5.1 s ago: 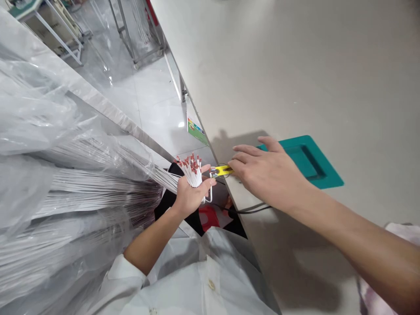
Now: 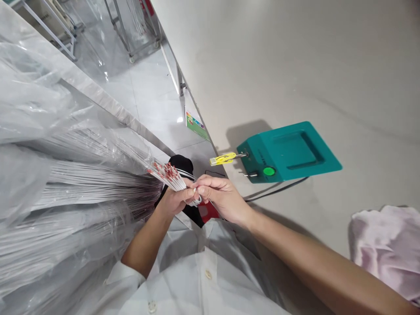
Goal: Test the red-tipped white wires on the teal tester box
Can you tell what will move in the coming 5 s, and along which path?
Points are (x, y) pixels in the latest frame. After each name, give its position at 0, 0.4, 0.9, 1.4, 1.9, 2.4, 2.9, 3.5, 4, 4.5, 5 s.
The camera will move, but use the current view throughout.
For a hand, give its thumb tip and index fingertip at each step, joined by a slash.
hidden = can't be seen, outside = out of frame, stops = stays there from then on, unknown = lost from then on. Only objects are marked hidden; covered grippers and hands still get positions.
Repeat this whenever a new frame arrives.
bundle of red-tipped white wires: (172, 178) (182, 183) (182, 183) (185, 184) (179, 182) (178, 181) (187, 184) (184, 164) (189, 162) (188, 164) (178, 170)
yellow clip: (224, 158) (224, 158) (224, 158) (224, 158) (224, 158) (224, 158) (224, 158) (220, 160) (217, 159) (217, 160) (213, 159)
left hand: (193, 190)/(195, 195) (202, 186)/(205, 193) (200, 186)/(203, 194) (203, 188)/(206, 195) (200, 185)/(202, 190) (200, 185)/(202, 186) (204, 189)/(205, 188) (205, 169)/(201, 157) (209, 167)/(204, 155) (207, 170)/(204, 157) (201, 176)/(195, 160)
right hand: (198, 188)/(194, 190) (206, 181)/(200, 183) (211, 189)/(209, 192) (206, 182)/(204, 184) (209, 179)/(205, 178) (212, 180)/(208, 184) (213, 186)/(214, 191) (236, 155)/(236, 160) (231, 153)/(234, 159) (221, 165)/(223, 151) (216, 172)/(213, 161)

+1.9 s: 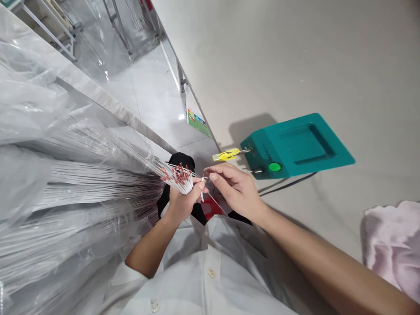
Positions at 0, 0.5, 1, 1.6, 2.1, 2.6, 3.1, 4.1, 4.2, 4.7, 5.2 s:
bundle of red-tipped white wires: (180, 179) (180, 179) (189, 182) (185, 161) (190, 159) (189, 161) (180, 168) (191, 160) (190, 160) (180, 167) (170, 180)
yellow clip: (226, 155) (226, 155) (226, 155) (223, 156) (219, 155) (220, 156) (215, 155) (220, 156) stops
left hand: (202, 182)/(205, 187) (202, 183)/(204, 184) (207, 187)/(208, 185) (207, 167)/(203, 154) (212, 164)/(206, 151) (210, 167)/(206, 154) (203, 173)/(197, 157) (212, 165)/(208, 152) (212, 165)/(208, 152) (201, 173)/(198, 166) (193, 191)/(195, 189)
right hand: (211, 176)/(207, 175) (215, 177)/(211, 181) (216, 184)/(217, 188) (240, 151)/(240, 156) (234, 149)/(238, 155) (224, 162)/(226, 147) (219, 169)/(216, 157) (232, 154)/(230, 153) (228, 159)/(225, 147) (216, 179)/(211, 162) (196, 187)/(193, 187)

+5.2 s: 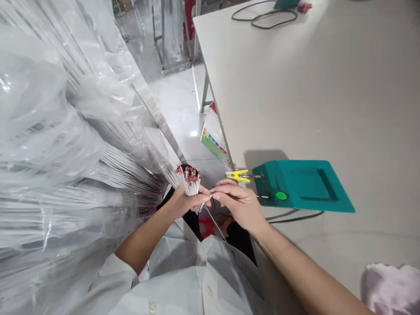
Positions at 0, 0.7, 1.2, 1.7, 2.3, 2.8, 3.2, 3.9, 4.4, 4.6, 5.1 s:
bundle of red-tipped white wires: (190, 182) (206, 189) (177, 177) (196, 188) (175, 178) (193, 187) (204, 189) (199, 179) (202, 185) (198, 187) (192, 183)
left hand: (209, 196)/(210, 196) (220, 202)/(217, 200) (197, 177)/(200, 180) (209, 187)/(213, 187) (195, 179)/(195, 180) (208, 190)/(210, 192) (212, 199)/(210, 204) (213, 187)/(211, 194) (218, 195)/(217, 200) (218, 200)/(214, 204) (214, 191)/(217, 195)
right hand: (214, 194)/(211, 193) (217, 191)/(214, 191) (218, 187)/(218, 194) (211, 195)/(205, 199) (206, 223)/(212, 231) (213, 190)/(212, 189) (219, 198)/(214, 199) (222, 195)/(218, 194) (223, 192)/(219, 189) (221, 196)/(218, 199) (219, 186)/(216, 189)

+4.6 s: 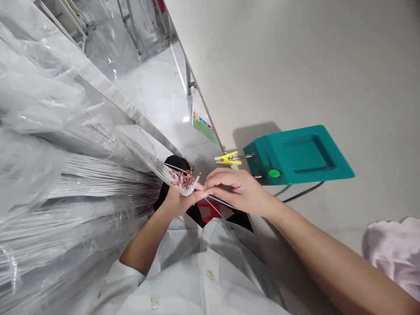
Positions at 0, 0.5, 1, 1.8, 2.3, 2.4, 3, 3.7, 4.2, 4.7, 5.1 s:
bundle of red-tipped white wires: (184, 183) (179, 179) (195, 183) (190, 182) (184, 173) (186, 171) (197, 160) (199, 161) (181, 170) (187, 176) (184, 174)
left hand: (207, 193)/(205, 196) (202, 183)/(207, 186) (208, 187)/(208, 195) (206, 184)/(210, 187) (203, 178)/(203, 171) (205, 175)/(203, 164) (217, 167)/(212, 155) (216, 169)/(211, 157) (203, 175)/(203, 174) (207, 184)/(209, 187) (207, 181)/(209, 179)
right hand: (208, 189)/(206, 192) (206, 177)/(204, 181) (211, 183)/(212, 185) (212, 182)/(205, 179) (223, 178)/(219, 175) (230, 171)/(225, 161) (241, 155)/(242, 160) (233, 165)/(228, 148) (218, 179)/(210, 171) (212, 181)/(210, 181) (227, 173)/(221, 172)

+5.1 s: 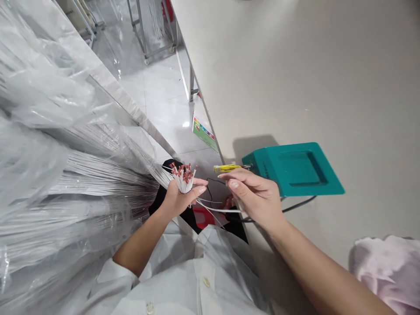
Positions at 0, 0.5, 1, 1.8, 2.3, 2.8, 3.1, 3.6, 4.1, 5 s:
bundle of red-tipped white wires: (184, 179) (180, 181) (181, 182) (129, 194) (178, 227) (209, 238) (181, 184) (203, 189) (204, 195) (194, 192)
left hand: (206, 188)/(208, 185) (203, 186)/(205, 186) (202, 187)/(204, 184) (152, 190)/(153, 188) (183, 231)/(188, 229) (204, 247)/(200, 251) (190, 192)/(195, 194) (208, 198)/(210, 196) (208, 204)/(210, 205) (210, 196)/(211, 204)
right hand: (228, 181)/(222, 180) (212, 183)/(211, 188) (203, 190)/(200, 194) (190, 229)/(189, 233) (160, 177)/(162, 171) unknown

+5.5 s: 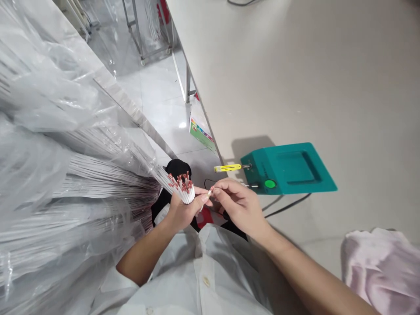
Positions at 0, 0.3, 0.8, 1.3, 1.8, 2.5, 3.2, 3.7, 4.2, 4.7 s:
bundle of red-tipped white wires: (184, 189) (190, 193) (177, 184) (183, 187) (186, 190) (184, 189) (181, 188) (188, 195) (181, 190) hidden
left hand: (208, 194)/(210, 201) (213, 204)/(212, 213) unknown
right hand: (216, 188)/(213, 193) (219, 202)/(212, 204) (205, 193)/(200, 197) (216, 193)/(209, 193) (221, 191)/(214, 192) (217, 188)/(214, 192) (225, 197)/(219, 195) (214, 199)/(211, 196) (224, 196)/(216, 192) unknown

